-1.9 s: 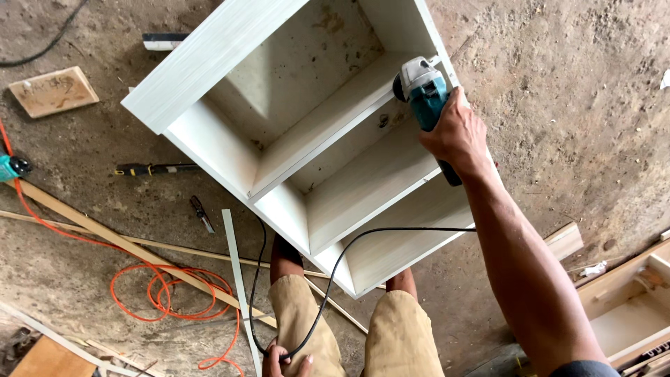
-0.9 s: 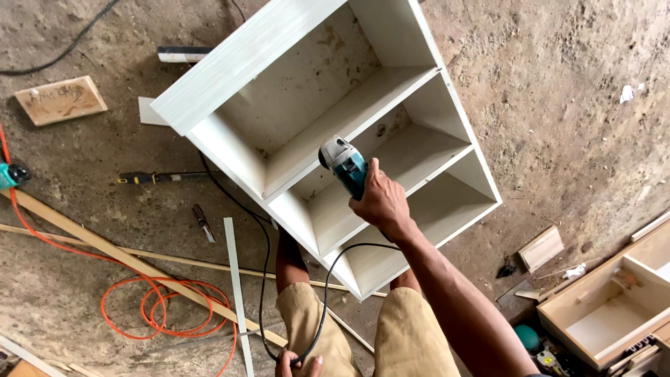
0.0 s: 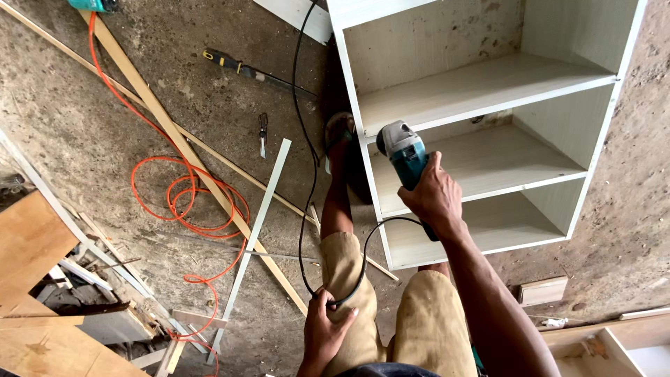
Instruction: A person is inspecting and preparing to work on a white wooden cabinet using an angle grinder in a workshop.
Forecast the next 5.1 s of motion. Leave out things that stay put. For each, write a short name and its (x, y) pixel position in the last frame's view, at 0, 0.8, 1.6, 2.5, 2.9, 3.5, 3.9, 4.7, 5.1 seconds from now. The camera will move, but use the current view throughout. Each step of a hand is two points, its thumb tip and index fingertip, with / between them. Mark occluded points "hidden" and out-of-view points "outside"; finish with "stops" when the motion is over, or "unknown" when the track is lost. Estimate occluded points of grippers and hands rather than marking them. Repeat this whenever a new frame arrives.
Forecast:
teal angle grinder: (409, 163) (401, 163) (452, 152) (571, 115) (594, 107) (531, 144) (456, 149) (400, 152) (433, 142)
black power cord: (362, 272) (362, 273) (367, 270) (381, 257) (381, 256) (386, 259) (375, 265) (364, 263) (366, 262)
left hand: (357, 309)/(336, 305) (355, 310)/(334, 305) (357, 308)/(335, 307) (358, 301)/(335, 302) (356, 300)/(333, 302) (367, 299)/(343, 299) (366, 302)/(344, 296) (355, 301)/(334, 298) (356, 302)/(333, 298)
right hand: (407, 189)/(427, 165) (396, 192)/(415, 166) (443, 180)/(468, 157) (556, 144)/(594, 121) (577, 131)/(618, 111) (521, 172)/(553, 147) (449, 179)/(473, 156) (397, 176)/(420, 149) (431, 168)/(454, 142)

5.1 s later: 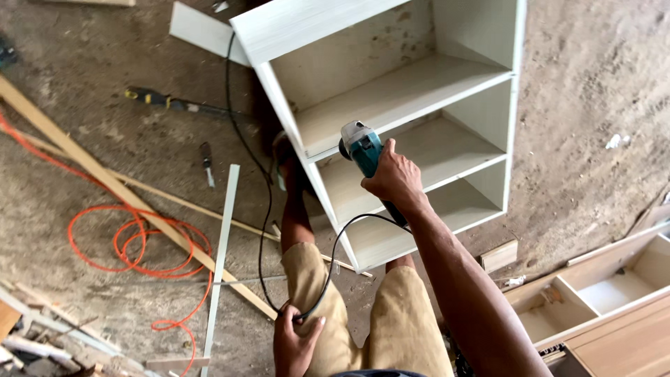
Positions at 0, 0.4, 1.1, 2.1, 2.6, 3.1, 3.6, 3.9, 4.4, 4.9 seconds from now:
teal angle grinder: (367, 156) (448, 125) (507, 103) (341, 171) (345, 172) (341, 176) (403, 151) (448, 131) (500, 109) (488, 153)
black power cord: (329, 276) (345, 269) (349, 269) (326, 285) (325, 285) (326, 283) (335, 280) (346, 270) (351, 267) (334, 273)
right hand: (370, 181)/(386, 153) (441, 147)/(470, 119) (490, 122)/(523, 102) (344, 200)/(358, 171) (347, 201)/(359, 174) (344, 203)/(356, 178) (399, 178)/(419, 151) (442, 157)/(466, 131) (486, 129)/(513, 110) (465, 173)/(496, 153)

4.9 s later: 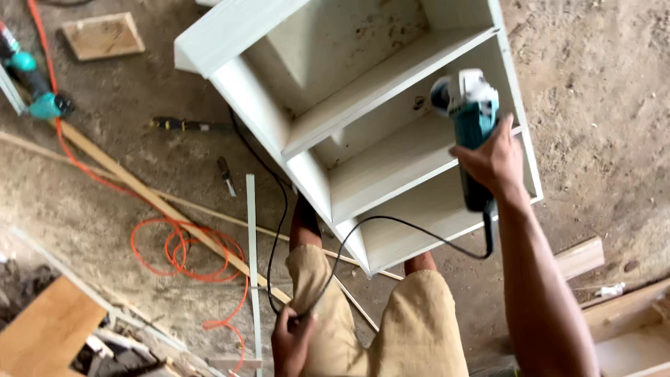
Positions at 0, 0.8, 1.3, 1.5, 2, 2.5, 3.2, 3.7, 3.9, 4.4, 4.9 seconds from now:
teal angle grinder: (475, 124) (443, 245) (378, 241) (370, 237) (367, 236) (368, 236) (389, 227) (443, 200) (464, 189) (511, 164) (497, 180)
black power cord: (333, 272) (378, 323) (364, 329) (360, 328) (361, 328) (362, 328) (369, 322) (382, 314) (388, 310) (394, 302) (391, 302)
left hand: (316, 317)/(301, 321) (357, 362)/(351, 348) (347, 352)/(337, 338) (344, 354)/(335, 341) (344, 354)/(335, 340) (344, 353)/(335, 340) (349, 351)/(339, 338) (354, 347)/(345, 334) (357, 345)/(348, 332) stops
right hand: (450, 150)/(489, 123) (431, 268)/(452, 244) (378, 263)/(389, 240) (372, 259)/(381, 235) (371, 258)/(380, 235) (372, 260)/(382, 235) (391, 251)/(402, 228) (441, 225)/(457, 202) (462, 214)/(478, 190) (506, 190)/(526, 165) (492, 207)/(516, 182)

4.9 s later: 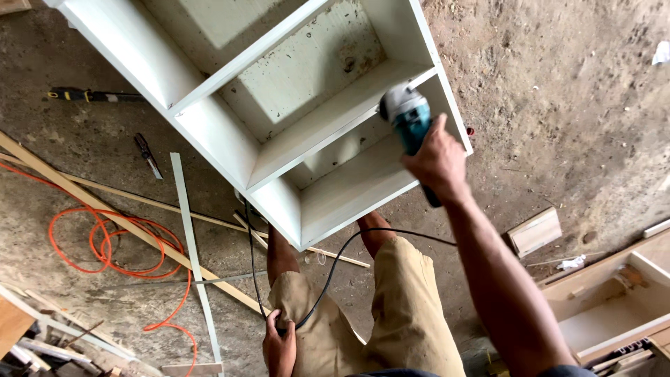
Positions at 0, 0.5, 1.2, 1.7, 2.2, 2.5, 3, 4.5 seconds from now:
teal angle grinder: (412, 127) (309, 187) (275, 204) (297, 191) (361, 150) (398, 125) (436, 101) (275, 193)
black power cord: (329, 279) (300, 296) (286, 307) (293, 301) (313, 286) (325, 276) (333, 274) (290, 297)
left hand: (291, 321)/(282, 311) (274, 330)/(265, 316) (264, 337)/(258, 322) (267, 334)/(262, 319) (278, 328)/(270, 314) (286, 322)/(276, 310) (292, 321)/(281, 310) (263, 334)/(259, 319)
right hand: (410, 157)/(432, 127) (311, 213)/(323, 188) (280, 230)/(290, 202) (301, 217)/(312, 189) (361, 178)/(377, 149) (396, 156)/(417, 126) (430, 129)/(457, 99) (276, 215)/(291, 185)

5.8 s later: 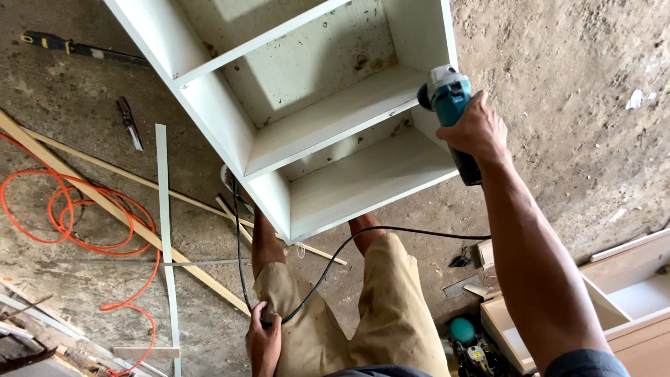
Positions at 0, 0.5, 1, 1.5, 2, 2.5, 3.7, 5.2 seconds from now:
teal angle grinder: (452, 109) (378, 149) (282, 185) (277, 187) (276, 189) (302, 181) (439, 112) (321, 263)
black power cord: (326, 272) (308, 283) (281, 289) (277, 292) (277, 292) (283, 289) (319, 270) (273, 331)
left hand: (277, 316)/(268, 303) (270, 318)/(262, 304) (254, 324)/(247, 308) (250, 326)/(244, 310) (250, 327)/(244, 310) (253, 326)/(247, 309) (274, 316)/(264, 302) (242, 360)/(241, 336)
right hand: (437, 132)/(468, 110) (373, 175)/(397, 148) (286, 212)/(298, 185) (281, 213)/(294, 185) (280, 216)/(293, 187) (302, 208)/(318, 179) (438, 144)/(459, 115) (315, 284)/(334, 266)

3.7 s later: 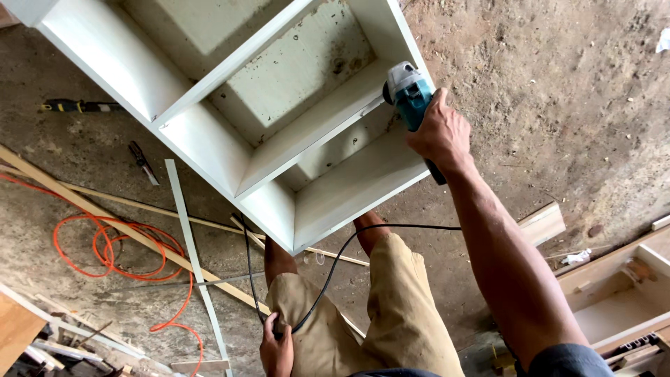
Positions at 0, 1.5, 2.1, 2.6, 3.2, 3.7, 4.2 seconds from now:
teal angle grinder: (412, 104) (324, 270) (319, 268) (321, 269) (322, 263) (367, 236) (416, 204)
black power cord: (329, 276) (291, 339) (296, 348) (299, 348) (305, 345) (325, 334) (337, 321)
left hand: (289, 325)/(279, 313) (266, 370)/(262, 347) (272, 376)/(269, 352) outside/(271, 354) (279, 376)/(276, 352) (293, 368)/(288, 346) (300, 361)/(293, 342)
right hand: (417, 135)/(434, 102) (322, 291)/(337, 271) (320, 286)/(333, 267) (319, 287)/(332, 270) (325, 286)/(336, 265) (370, 258)/(382, 237) (417, 229)/(435, 204)

